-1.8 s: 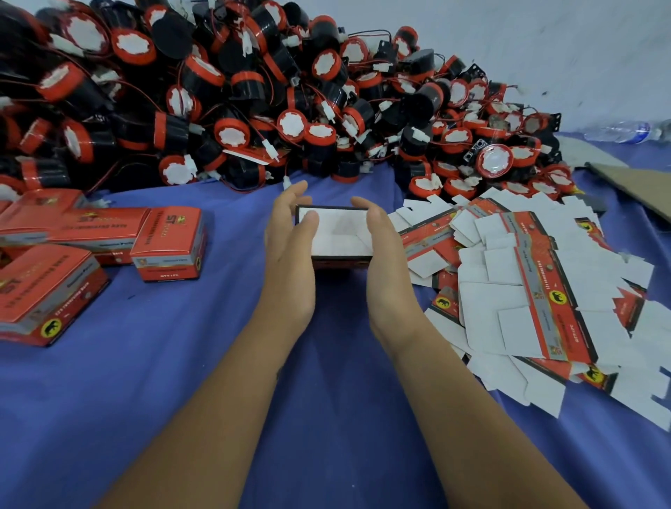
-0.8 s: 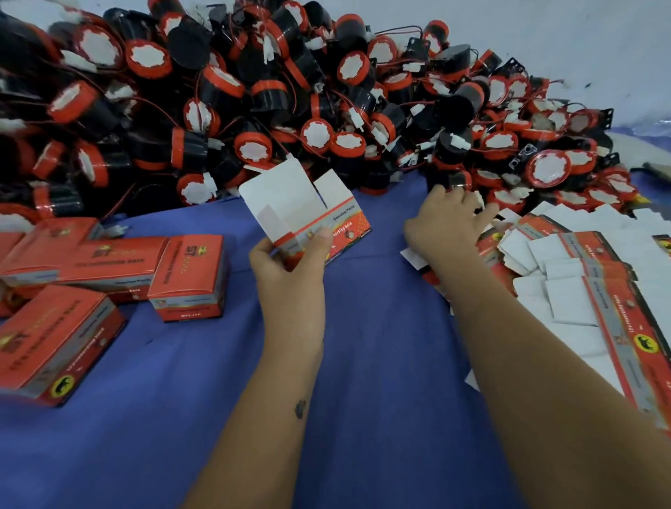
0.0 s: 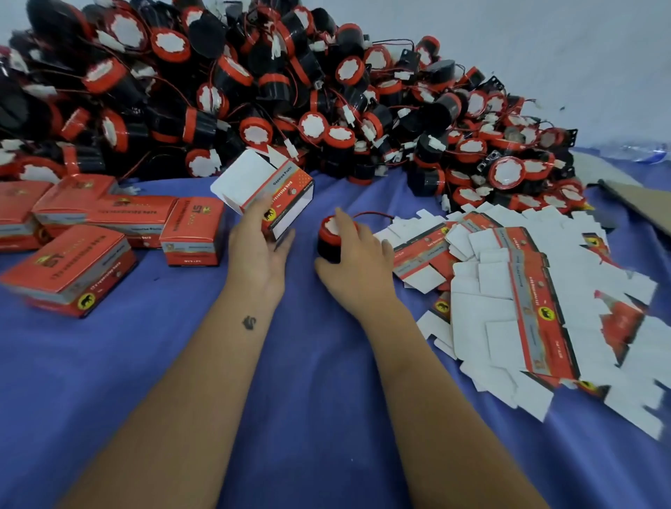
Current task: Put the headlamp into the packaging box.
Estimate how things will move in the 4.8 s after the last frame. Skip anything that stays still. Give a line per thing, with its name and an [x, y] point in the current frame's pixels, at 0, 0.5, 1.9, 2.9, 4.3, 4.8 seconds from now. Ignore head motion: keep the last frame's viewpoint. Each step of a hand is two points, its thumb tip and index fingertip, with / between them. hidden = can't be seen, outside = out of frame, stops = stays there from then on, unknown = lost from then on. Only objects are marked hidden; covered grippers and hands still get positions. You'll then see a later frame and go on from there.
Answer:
red cardboard packaging box: [268, 194] [294, 189] [312, 231] [323, 230] [323, 241] [327, 246]
red and black headlamp: [333, 237] [367, 192] [303, 226] [314, 228] hidden hidden
left hand: [270, 194]/[268, 186] [303, 210]/[279, 200] [299, 223]/[297, 183] [316, 223]/[306, 184] [313, 221]/[312, 202] [316, 220]/[323, 220]
right hand: [322, 258]/[338, 207] [350, 210]/[381, 159] [334, 224]/[334, 225] [340, 225]/[349, 233] [347, 230]/[344, 212] [359, 241]/[339, 222]

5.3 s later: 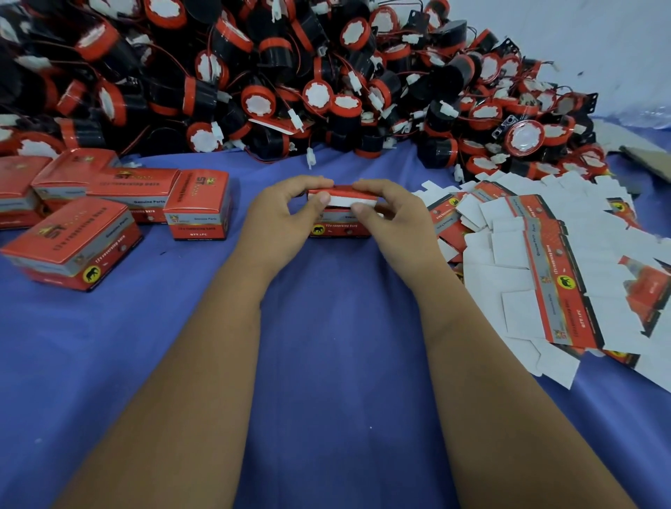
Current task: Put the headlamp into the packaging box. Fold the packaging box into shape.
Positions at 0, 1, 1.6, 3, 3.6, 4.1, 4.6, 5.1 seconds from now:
red cardboard packaging box: [341, 212] [340, 210] [260, 134] [65, 144] stops
red cardboard packaging box: hidden hidden hidden [371, 220] [365, 221] [363, 217] [347, 185] [331, 164]
red cardboard packaging box: [198, 204] [198, 204] [198, 204] [184, 199] [51, 283] stops
left hand: [326, 194]/[333, 178] [333, 218]/[330, 203] [291, 149]/[240, 111] [265, 195]/[243, 174] [289, 184]/[287, 167] [341, 212]/[336, 195] [362, 220]/[313, 153] [287, 147]/[284, 157]
right hand: [359, 205]/[355, 184] [374, 209]/[359, 205] [354, 219]/[337, 193] [329, 233]/[337, 203] [328, 233]/[332, 206] [384, 208]/[393, 199] [380, 191]/[380, 173] [362, 186]/[351, 161]

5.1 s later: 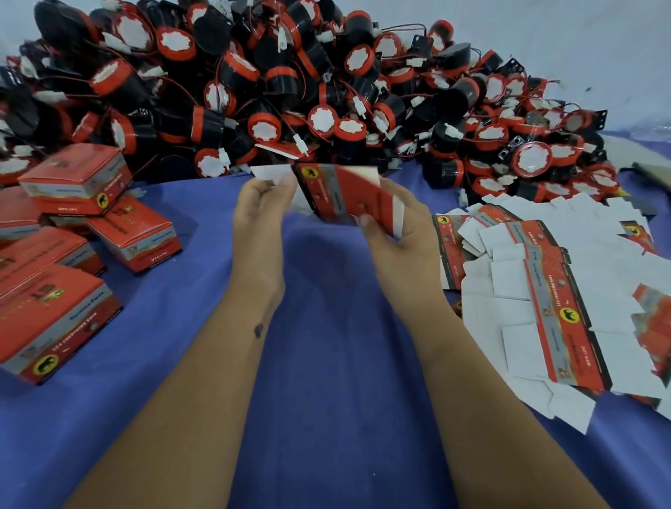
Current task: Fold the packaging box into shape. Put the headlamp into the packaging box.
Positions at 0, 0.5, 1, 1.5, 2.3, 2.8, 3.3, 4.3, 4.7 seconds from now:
red cardboard packaging box: [333, 194] [294, 221] [279, 181] [346, 209] [342, 220] [343, 228] [346, 226] [294, 188] [278, 159]
left hand: [289, 179]/[287, 187] [254, 166]/[297, 184] [285, 174]/[239, 156] [321, 189]/[323, 167] [315, 198]/[326, 175] [323, 203]/[336, 207] [330, 208]/[331, 178] [314, 205]/[276, 201] [304, 169]/[269, 180]
right hand: [366, 214]/[354, 191] [318, 260]/[290, 216] [349, 241]/[360, 192] [359, 200]/[364, 181] [363, 201]/[346, 186] [358, 216]/[351, 191] [376, 208]/[369, 194] [340, 230]/[350, 191] [570, 118]/[580, 117]

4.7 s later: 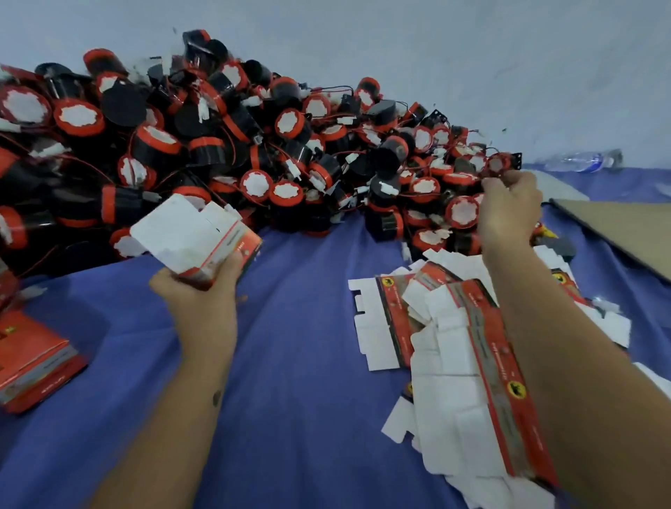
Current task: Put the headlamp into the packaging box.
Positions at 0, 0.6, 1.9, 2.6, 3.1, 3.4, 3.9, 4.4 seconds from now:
red cardboard packaging box: [204, 241] [200, 244] [175, 279] [261, 276] [271, 292] [267, 293] [261, 299] [268, 308]
red and black headlamp: [462, 211] [385, 227] [261, 284] [378, 260] [270, 296] [264, 291] [260, 293] [260, 299]
left hand: [234, 252]/[197, 262] [219, 250]/[189, 265] [222, 294]/[175, 303] [292, 299]/[252, 286] [281, 325]/[256, 286] [289, 331]/[259, 287] [255, 290]/[254, 271] [252, 301]/[249, 276]
right hand: [490, 181]/[499, 177] [385, 199]/[384, 213] [239, 311]/[261, 271] [361, 274]/[375, 250] [277, 338]/[271, 287] [285, 322]/[268, 301] [293, 311]/[297, 354] [352, 278]/[350, 284]

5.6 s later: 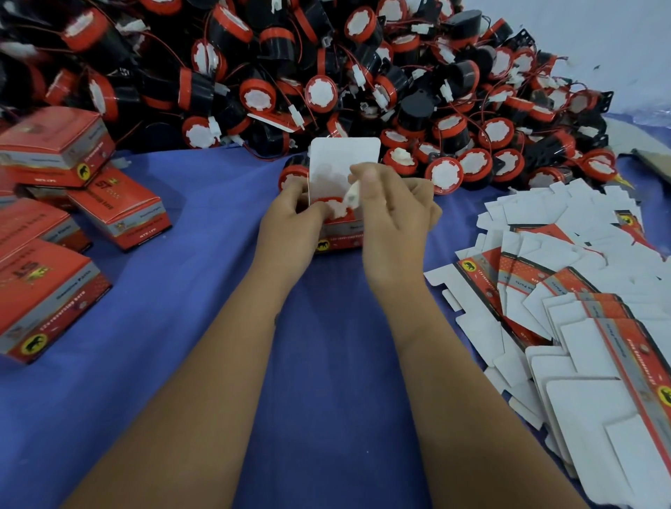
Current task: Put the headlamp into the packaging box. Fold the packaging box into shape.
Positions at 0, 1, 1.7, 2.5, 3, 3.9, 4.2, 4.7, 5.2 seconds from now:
red cardboard packaging box: [338, 208] [332, 206] [338, 206] [341, 210] [340, 212] [339, 210] [339, 208] [147, 244] [147, 244]
left hand: [331, 206]/[336, 191] [312, 198]/[312, 173] [311, 202]/[310, 156] [317, 219]/[337, 193] [319, 200]/[339, 184] [324, 220]/[328, 195] [323, 218]/[324, 201] [334, 211]/[344, 183] [291, 191]/[307, 185]
right hand: [369, 167]/[347, 174] [361, 207]/[376, 167] [349, 207]/[388, 170] [364, 215]/[353, 190] [362, 207]/[355, 187] [364, 223]/[355, 216] [366, 226]/[350, 210] [376, 220]/[365, 198] [401, 221]/[418, 194]

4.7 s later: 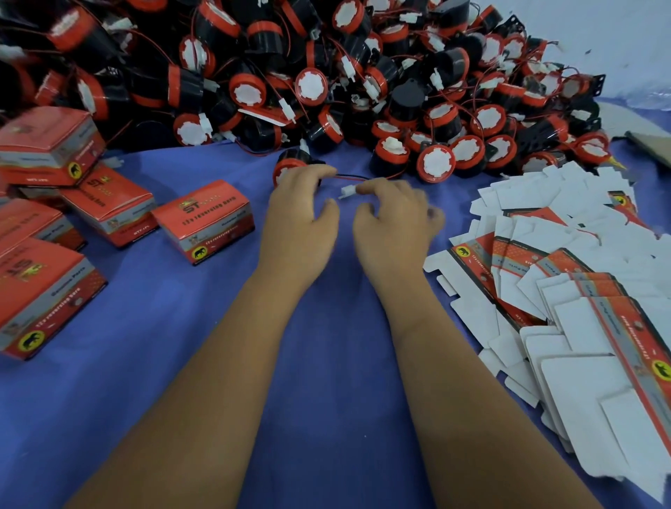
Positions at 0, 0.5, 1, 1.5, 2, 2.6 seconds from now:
red cardboard packaging box: hidden hidden hidden [371, 267] [321, 225] [312, 157]
left hand: [326, 201]/[335, 172] [283, 183]/[299, 176] [321, 206]/[332, 194] [370, 231]/[345, 220] [280, 207]/[266, 182] [276, 163]/[264, 152]
right hand: [369, 209]/[358, 188] [394, 209]/[410, 182] [373, 170]/[380, 153] [375, 179]/[384, 164] [400, 209]/[401, 217] [353, 167]/[355, 158]

